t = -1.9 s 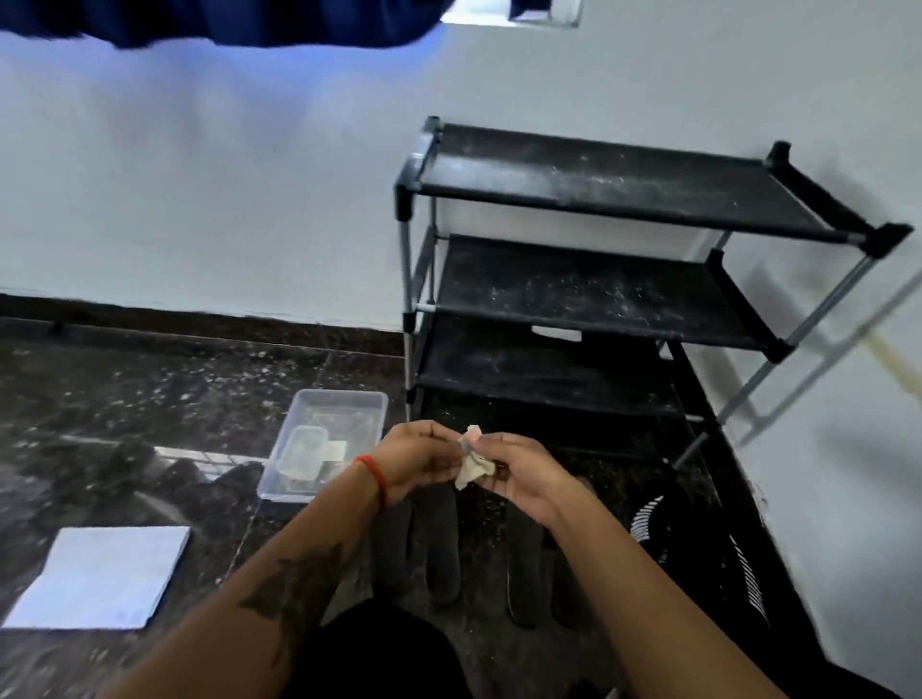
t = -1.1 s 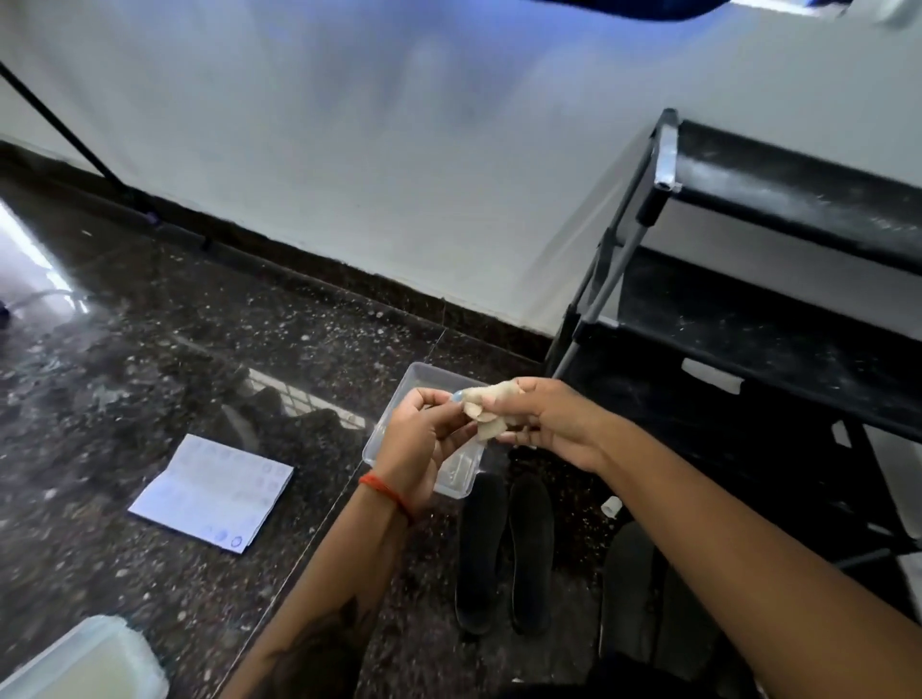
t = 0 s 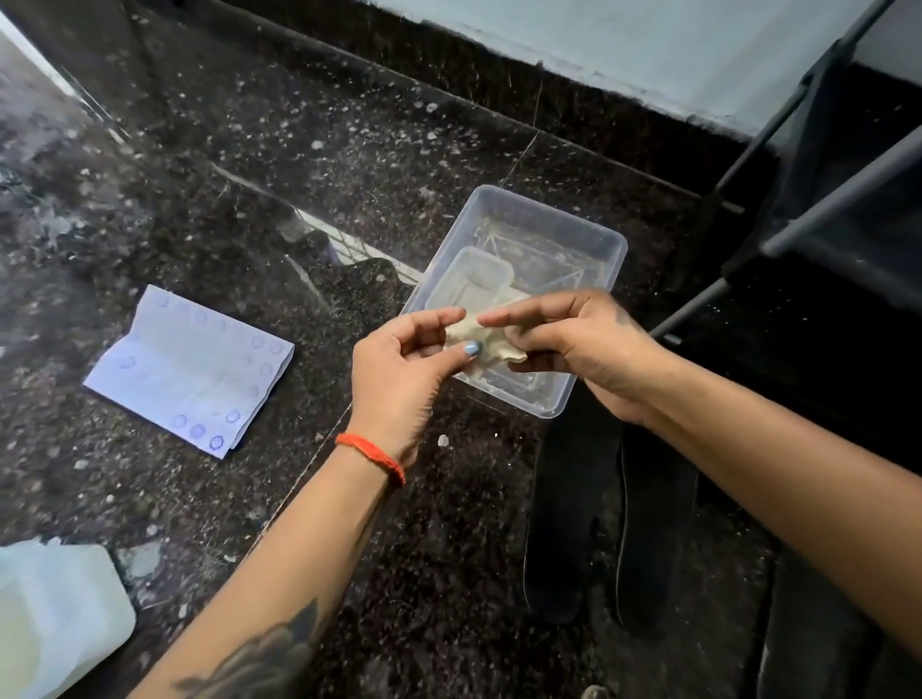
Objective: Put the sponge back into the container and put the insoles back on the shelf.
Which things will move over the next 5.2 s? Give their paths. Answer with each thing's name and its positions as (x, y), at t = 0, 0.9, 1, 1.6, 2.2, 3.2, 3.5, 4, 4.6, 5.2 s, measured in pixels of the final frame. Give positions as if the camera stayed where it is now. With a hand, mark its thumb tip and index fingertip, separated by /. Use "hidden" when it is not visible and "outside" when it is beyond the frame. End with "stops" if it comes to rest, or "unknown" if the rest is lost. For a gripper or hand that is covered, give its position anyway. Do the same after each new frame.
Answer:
pale yellow sponge: (487, 343) (468, 292) (464, 297) (482, 305) stops
black wrinkled insole: (566, 512) (566, 512) (566, 512) (566, 512) (566, 512) (683, 497) outside hidden outside outside
black insole: (655, 526) (655, 526) (655, 526) (655, 526) (655, 526) (819, 527) outside hidden outside outside
left hand: (476, 354)/(467, 315) (448, 292)/(452, 284) (444, 299)/(450, 295) (478, 278)/(456, 242) (614, 478)/(568, 401) (641, 491)/(653, 471) outside unknown
right hand: (510, 344)/(480, 318) (474, 276)/(461, 278) (466, 289)/(455, 288) (498, 269)/(479, 243) (654, 500)/(699, 439) (848, 558)/(841, 531) outside unknown

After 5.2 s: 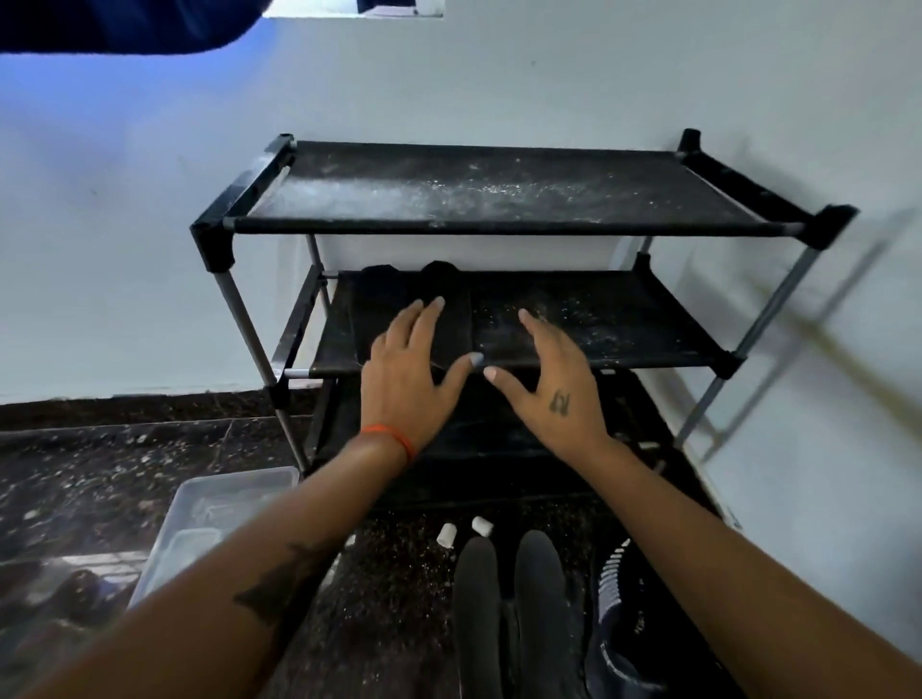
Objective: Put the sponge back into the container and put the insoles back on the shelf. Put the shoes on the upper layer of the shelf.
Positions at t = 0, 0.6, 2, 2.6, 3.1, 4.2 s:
olive-grey insole: (478, 620) (478, 620) (512, 543) (535, 336) (523, 319) (521, 318)
olive-grey insole: (545, 617) (545, 617) (592, 551) (604, 338) (579, 315) (575, 314)
left hand: (478, 351)/(438, 303) (494, 586)/(458, 535) (502, 557)/(495, 538) (524, 333)/(521, 323) (512, 323)/(514, 320) (688, 524)/(645, 464)
right hand: (486, 366)/(522, 310) (533, 584)/(562, 548) (607, 558)/(603, 549) (617, 336)/(607, 326) (588, 317)/(592, 310) (725, 538)/(749, 511)

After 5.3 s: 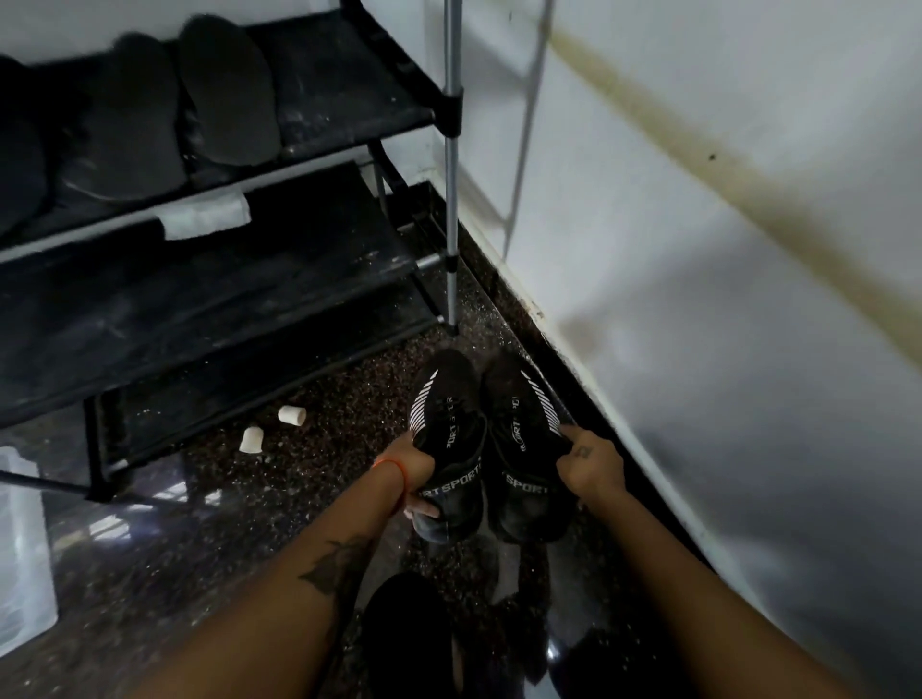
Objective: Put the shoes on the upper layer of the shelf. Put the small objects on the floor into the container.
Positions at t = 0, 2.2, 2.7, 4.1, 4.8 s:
black sport shoe: (447, 447) outside outside outside hidden
black sport shoe: (524, 450) outside outside outside hidden
right hand: (566, 463)/(558, 428) outside outside (51, 302)/(142, 205) (293, 428)/(298, 402)

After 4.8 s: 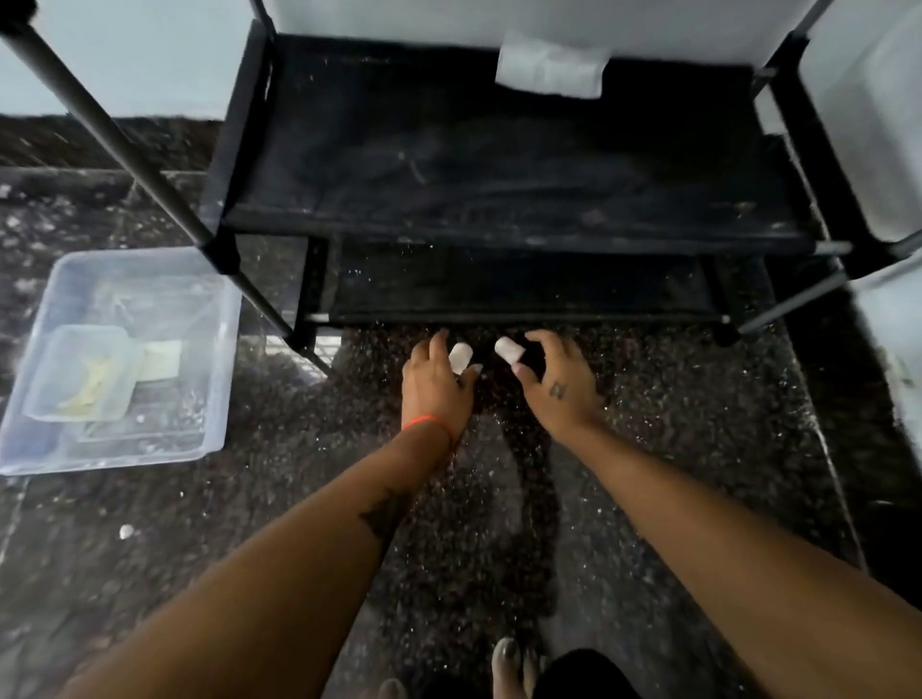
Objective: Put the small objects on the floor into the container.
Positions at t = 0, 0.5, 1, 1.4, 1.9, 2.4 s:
small white cap: (460, 357) (438, 362) (221, 358) (86, 355) (140, 355) (153, 349)
small white cap: (509, 349) (493, 365) (310, 377) (145, 357) (173, 351) (170, 343)
left hand: (475, 363)/(438, 329) (442, 370)/(454, 340) (282, 357)/(285, 338) (147, 355)/(138, 341) (152, 351)/(148, 341) (161, 362)/(142, 334)
right hand: (518, 364)/(530, 336) (494, 372)/(495, 352) (317, 385)/(317, 359) (179, 363)/(160, 345) (185, 337)/(178, 324) (174, 351)/(173, 315)

